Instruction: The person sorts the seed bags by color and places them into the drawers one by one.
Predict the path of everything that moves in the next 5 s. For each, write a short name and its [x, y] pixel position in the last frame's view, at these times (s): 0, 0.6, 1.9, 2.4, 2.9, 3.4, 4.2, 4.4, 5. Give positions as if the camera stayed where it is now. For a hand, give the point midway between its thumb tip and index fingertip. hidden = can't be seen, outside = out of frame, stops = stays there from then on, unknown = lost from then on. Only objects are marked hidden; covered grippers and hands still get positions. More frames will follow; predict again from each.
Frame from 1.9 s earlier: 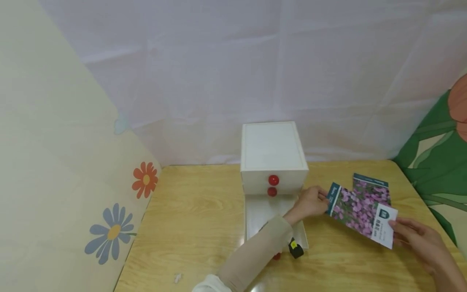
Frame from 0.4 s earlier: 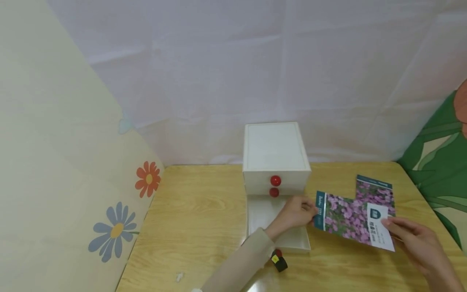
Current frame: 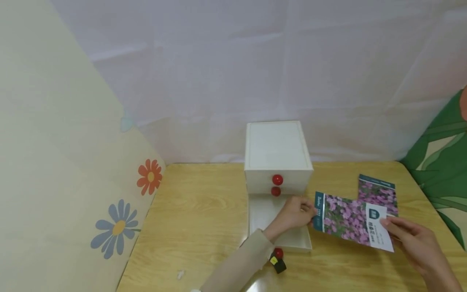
purple flower seed packet: [352, 221] [344, 220] [317, 219] [310, 220] [302, 220] [293, 219] [282, 216] [281, 215] [277, 212]
left hand: [321, 215] [314, 216] [289, 218] [283, 220] [276, 219] [267, 219] [257, 218] stops
right hand: [389, 217] [379, 217] [346, 217] [340, 218] [332, 217] [325, 222] [313, 231] [312, 229] [307, 224]

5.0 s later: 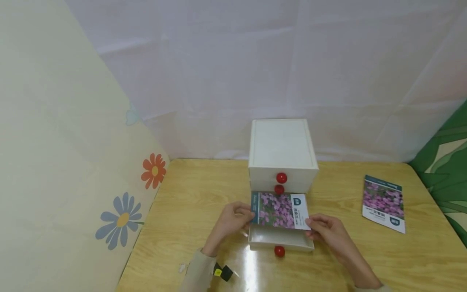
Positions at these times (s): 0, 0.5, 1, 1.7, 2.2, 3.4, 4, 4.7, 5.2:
left hand: [256, 216] [255, 212] [255, 211] [255, 207] [256, 207] [275, 209] [293, 215] [335, 223] [356, 223]
right hand: [309, 224] [307, 218] [309, 215] [308, 213] [309, 213] [332, 205] [360, 204] [389, 204] [397, 196]

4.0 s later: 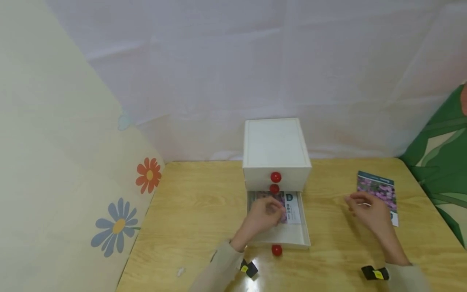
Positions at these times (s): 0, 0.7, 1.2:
left hand: [288, 213] [330, 219] [350, 218]
right hand: [353, 200] [381, 199] [390, 191]

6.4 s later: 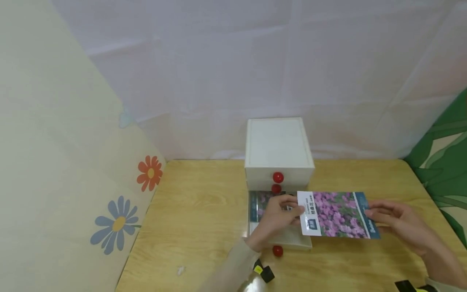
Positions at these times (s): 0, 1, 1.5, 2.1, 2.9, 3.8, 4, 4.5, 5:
purple flower seed packet: [338, 214] [307, 218] [296, 217] [288, 218] [281, 214] [278, 217] stops
left hand: [307, 209] [279, 212] [269, 212] [262, 213] [255, 211] [251, 216] [251, 218] [250, 216] [245, 202]
right hand: [371, 213] [339, 219] [328, 217] [319, 218] [312, 213] [307, 220] [307, 220] [309, 220] [310, 223]

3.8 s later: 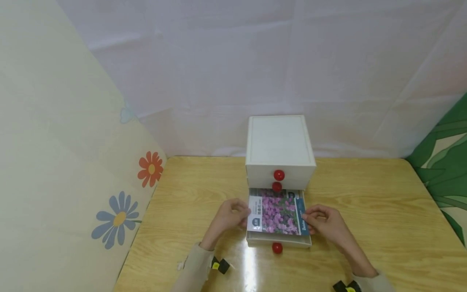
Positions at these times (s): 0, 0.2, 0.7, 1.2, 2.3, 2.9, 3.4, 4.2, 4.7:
white drawer with red knob: [278, 236] [278, 236] [278, 236] [278, 236] [278, 236] [278, 236] [283, 229] [282, 224] [280, 220]
left hand: [251, 214] [251, 215] [250, 214] [245, 200] [243, 166] [250, 159] stops
right hand: [307, 218] [306, 218] [309, 218] [310, 222] [288, 251] [276, 259] [278, 260] [280, 257] [278, 251]

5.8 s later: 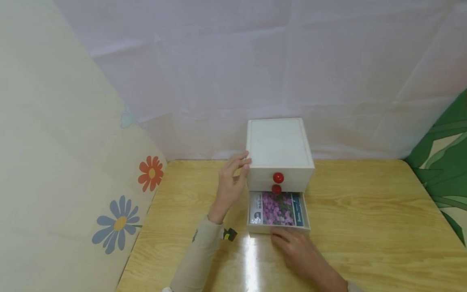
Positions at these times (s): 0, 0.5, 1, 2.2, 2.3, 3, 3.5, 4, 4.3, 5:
white drawer with red knob: [277, 213] [278, 210] [278, 209] [277, 207] [277, 206] [277, 204] [277, 202] stops
right hand: [280, 243] [279, 238] [277, 236] [274, 229] [275, 228] [275, 224] [274, 220] [274, 217] [274, 216] [273, 212]

